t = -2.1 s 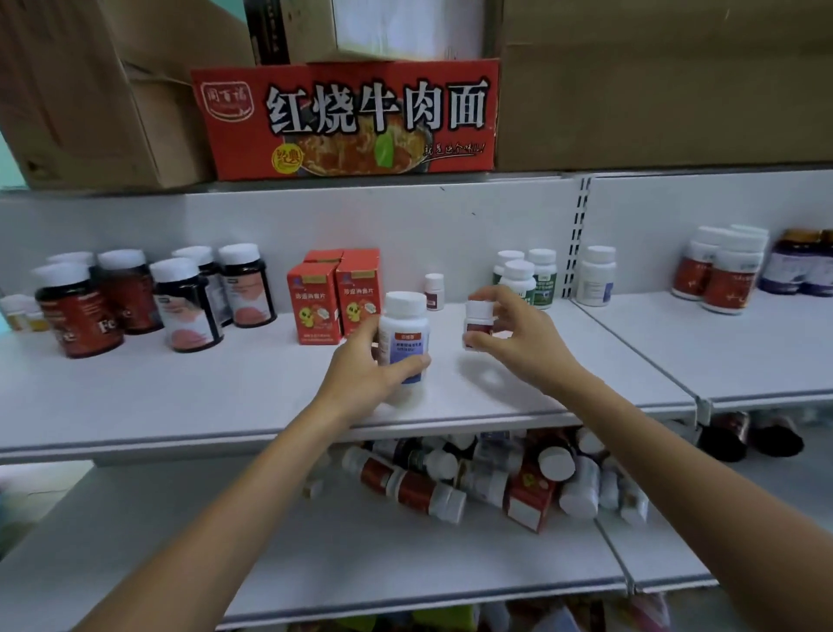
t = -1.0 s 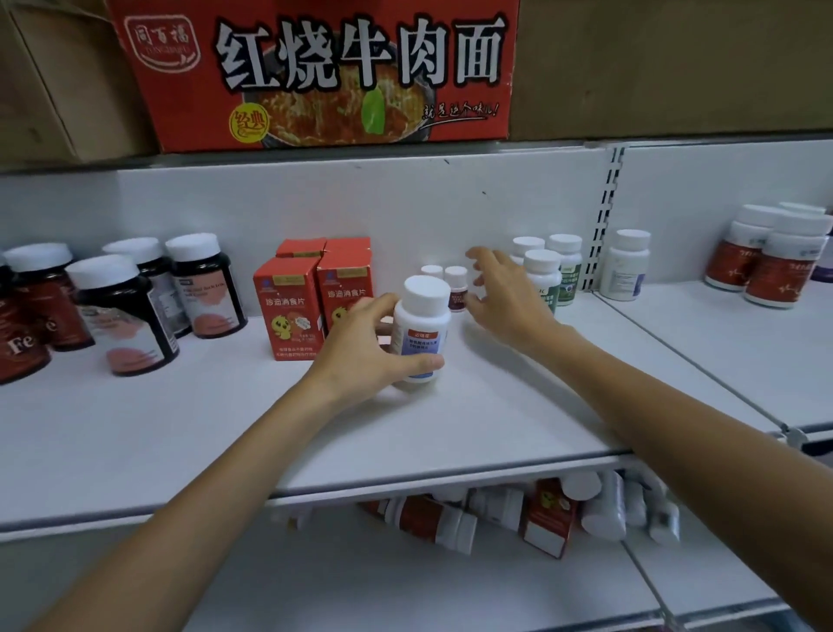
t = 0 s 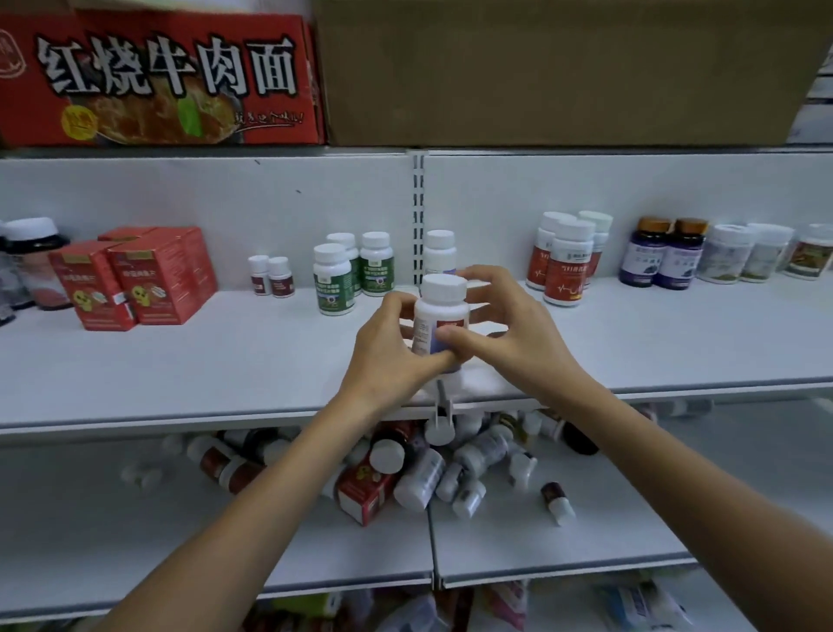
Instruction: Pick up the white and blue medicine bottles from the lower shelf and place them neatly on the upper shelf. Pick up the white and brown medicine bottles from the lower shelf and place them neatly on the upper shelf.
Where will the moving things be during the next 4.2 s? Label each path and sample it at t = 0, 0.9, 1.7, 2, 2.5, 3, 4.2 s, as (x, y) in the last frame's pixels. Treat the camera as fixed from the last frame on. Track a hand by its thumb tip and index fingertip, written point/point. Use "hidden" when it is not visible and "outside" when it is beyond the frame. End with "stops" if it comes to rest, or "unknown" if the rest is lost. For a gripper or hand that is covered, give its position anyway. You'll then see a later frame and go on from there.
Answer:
white bottle with blue label: (441, 322) (468, 261) stops
wide white bottle with white and brown label: (419, 480) (419, 480) (419, 480) (419, 480) (419, 480) (419, 480) (404, 502)
small white bottle with yellow label: (469, 499) (469, 499) (469, 499) (469, 499) (469, 499) (469, 499) (473, 481)
left hand: (466, 348)/(434, 304) (474, 349)/(465, 327) (443, 440)/(440, 406) (436, 534)/(432, 499) (431, 571)/(426, 537) (437, 524)/(426, 496) (417, 487)/(398, 472)
right hand: (437, 331)/(453, 272) (475, 275)/(474, 232) (507, 332)/(503, 281) (526, 402)/(511, 367) (520, 483)/(505, 454) (528, 510)/(522, 487) (474, 472)/(461, 455)

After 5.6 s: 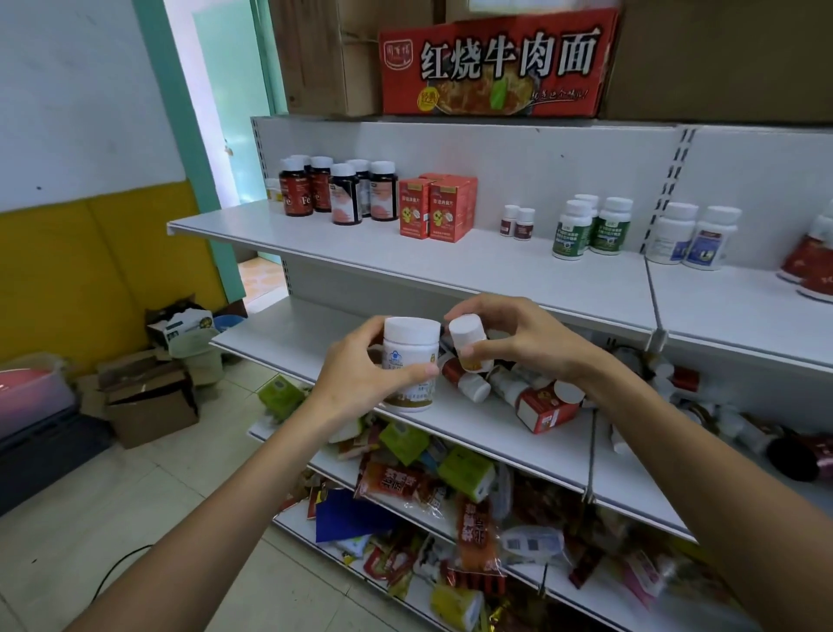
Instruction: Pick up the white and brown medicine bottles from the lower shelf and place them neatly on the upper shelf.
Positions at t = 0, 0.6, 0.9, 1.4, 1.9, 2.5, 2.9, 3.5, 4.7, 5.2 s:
wide white bottle with white and brown label: (410, 362) (310, 336) (227, 343) (158, 263) (175, 209) (214, 179) (225, 180) (310, 216) outside hidden
small white bottle with yellow label: (470, 343) (379, 314) (285, 306) (201, 234) (215, 193) (245, 191) (231, 184) (203, 172) hidden hidden
left hand: (436, 363)/(414, 323) (336, 344)/(313, 289) (253, 351)/(218, 293) (181, 271)/(150, 231) (190, 215)/(167, 190) (216, 185)/(223, 169) (230, 189)/(231, 171) (309, 234)/(322, 208) outside unknown
right hand: (461, 352)/(447, 325) (370, 317)/(364, 294) (282, 317)/(271, 289) (195, 244)/(184, 220) (212, 198)/(208, 179) (254, 199)/(258, 185) (252, 178)/(262, 166) (308, 206)/(316, 192) outside unknown

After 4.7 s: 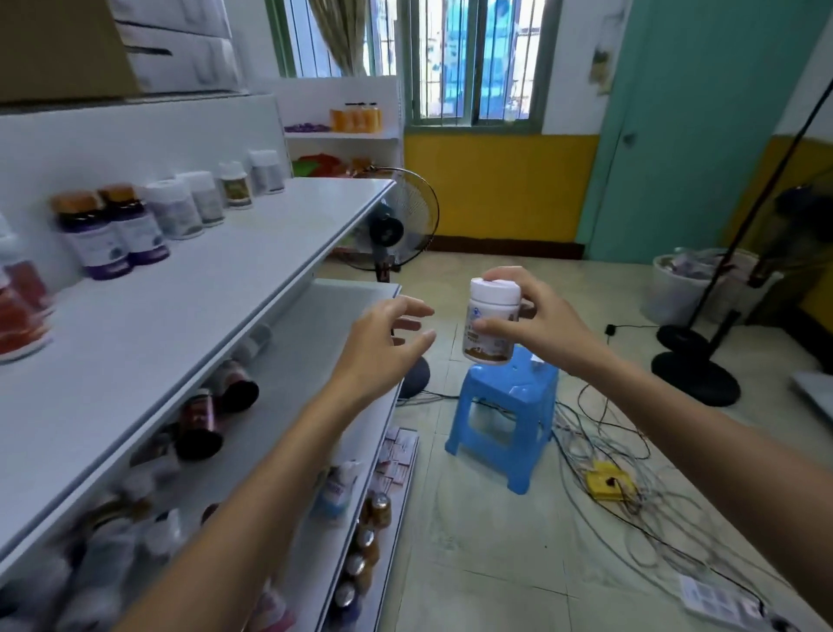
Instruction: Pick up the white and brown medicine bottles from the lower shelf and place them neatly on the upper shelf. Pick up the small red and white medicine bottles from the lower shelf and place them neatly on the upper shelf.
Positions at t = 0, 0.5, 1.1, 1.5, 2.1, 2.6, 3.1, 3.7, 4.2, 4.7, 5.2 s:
wide white bottle with white and brown label: (491, 321) (486, 238) (402, 189) (333, 177) (235, 188) (205, 212) stops
left hand: (435, 328)/(437, 310) (450, 242)/(451, 232) (381, 188)/(378, 183) (319, 190)/(317, 182) (286, 231)/(275, 230) (285, 230)/(275, 231) (287, 226)/(277, 222) (342, 276)/(326, 270) (370, 384)/(355, 377) (329, 446)/(305, 447) (233, 487)/(209, 499)
right hand: (473, 321)/(480, 284) (476, 238)/(476, 212) (399, 184)/(395, 167) (329, 172)/(325, 151) (242, 190)/(224, 162) (225, 221)/(190, 185) (256, 197)/(226, 155) (339, 221)/(307, 206) (345, 340)/(319, 339) (308, 412)/(286, 418) (221, 418)/(193, 409)

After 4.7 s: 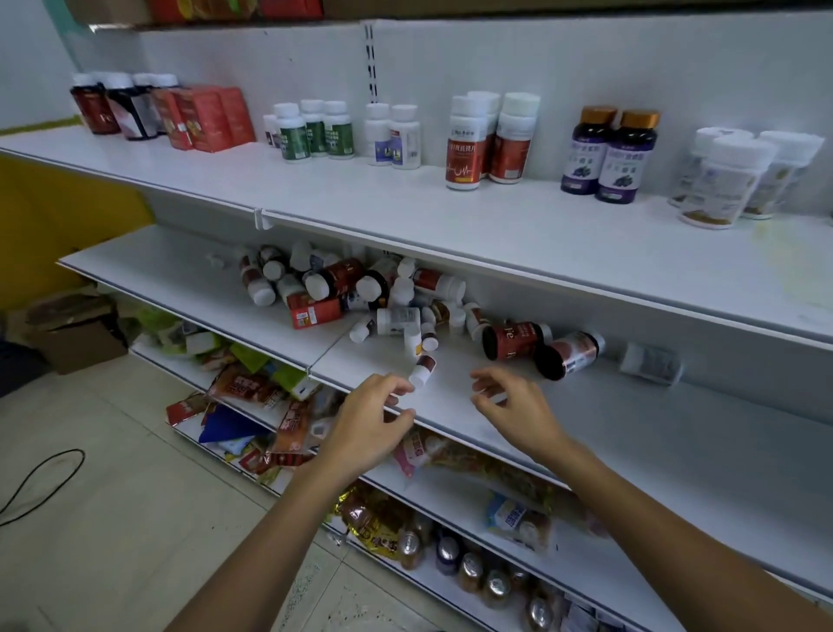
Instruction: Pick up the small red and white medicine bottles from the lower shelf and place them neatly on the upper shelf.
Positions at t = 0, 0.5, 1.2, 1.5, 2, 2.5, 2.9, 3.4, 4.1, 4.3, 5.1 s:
small white bottle with dark red label: (422, 370) (423, 367) (428, 373) (416, 363) (398, 353) (262, 329) outside outside outside outside (16, 108)
dark Fe bottle with red label and white cap: (515, 340) (511, 337) (500, 342) (497, 345) (464, 362) (336, 339) (69, 228) outside outside outside (91, 105)
left hand: (410, 404)/(413, 381) (426, 359)/(423, 347) (430, 376)/(427, 354) (426, 361)/(420, 350) (399, 348)/(410, 331) (286, 354)/(269, 305) outside outside outside outside (37, 123)/(29, 99)
right hand: (472, 393)/(467, 374) (502, 342)/(510, 321) (491, 325)/(503, 330) (484, 325)/(524, 323) (444, 363)/(465, 323) (303, 345)/(323, 283) (23, 220)/(37, 146) outside outside outside (74, 105)/(80, 70)

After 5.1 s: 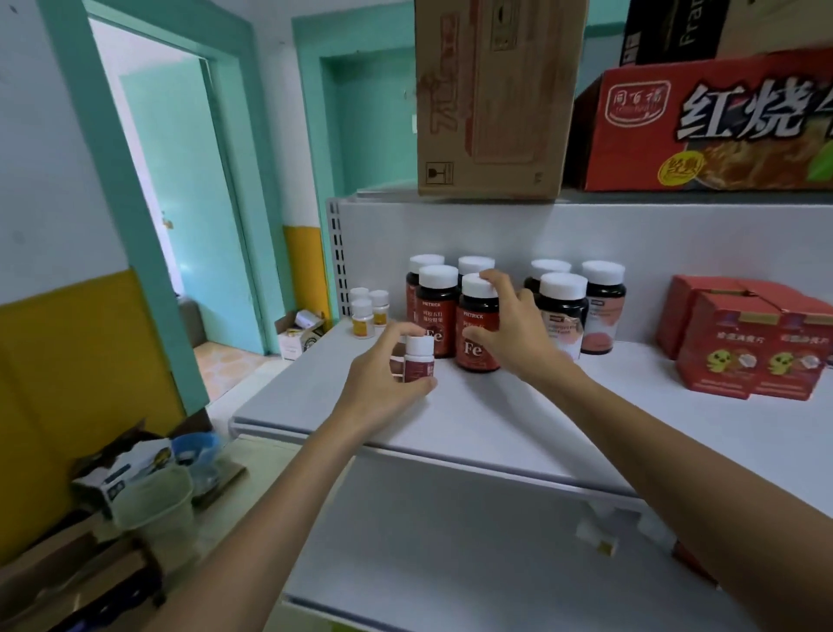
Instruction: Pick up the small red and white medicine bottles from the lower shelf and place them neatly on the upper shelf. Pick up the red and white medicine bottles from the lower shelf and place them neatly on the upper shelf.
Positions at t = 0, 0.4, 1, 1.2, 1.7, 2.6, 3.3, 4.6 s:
small white bottle with dark red label: (418, 360) (412, 363) (641, 368) (798, 388) outside outside stops
left hand: (436, 378)/(428, 335) (430, 379)/(410, 335) (625, 382)/(635, 359) (771, 393)/(810, 376) outside outside outside outside
right hand: (465, 328)/(479, 271) (466, 326)/(499, 264) (672, 365)/(656, 334) (823, 385)/(813, 348) outside outside outside outside

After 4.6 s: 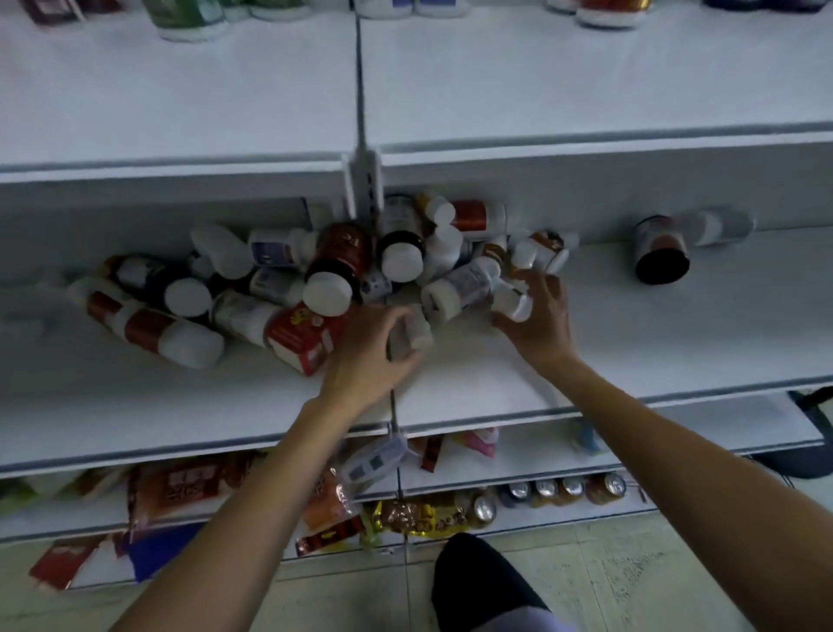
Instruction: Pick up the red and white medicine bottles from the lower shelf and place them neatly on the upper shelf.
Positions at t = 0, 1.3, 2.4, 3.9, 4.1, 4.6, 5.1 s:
small white bottle with dark red label: (409, 334) (241, 383) outside outside outside outside outside
small white bottle with yellow label: (512, 301) (355, 363) outside outside outside outside hidden
left hand: (421, 352)/(410, 313) (237, 390)/(241, 410) unknown
right hand: (490, 315)/(513, 272) (338, 345)/(322, 337) unknown

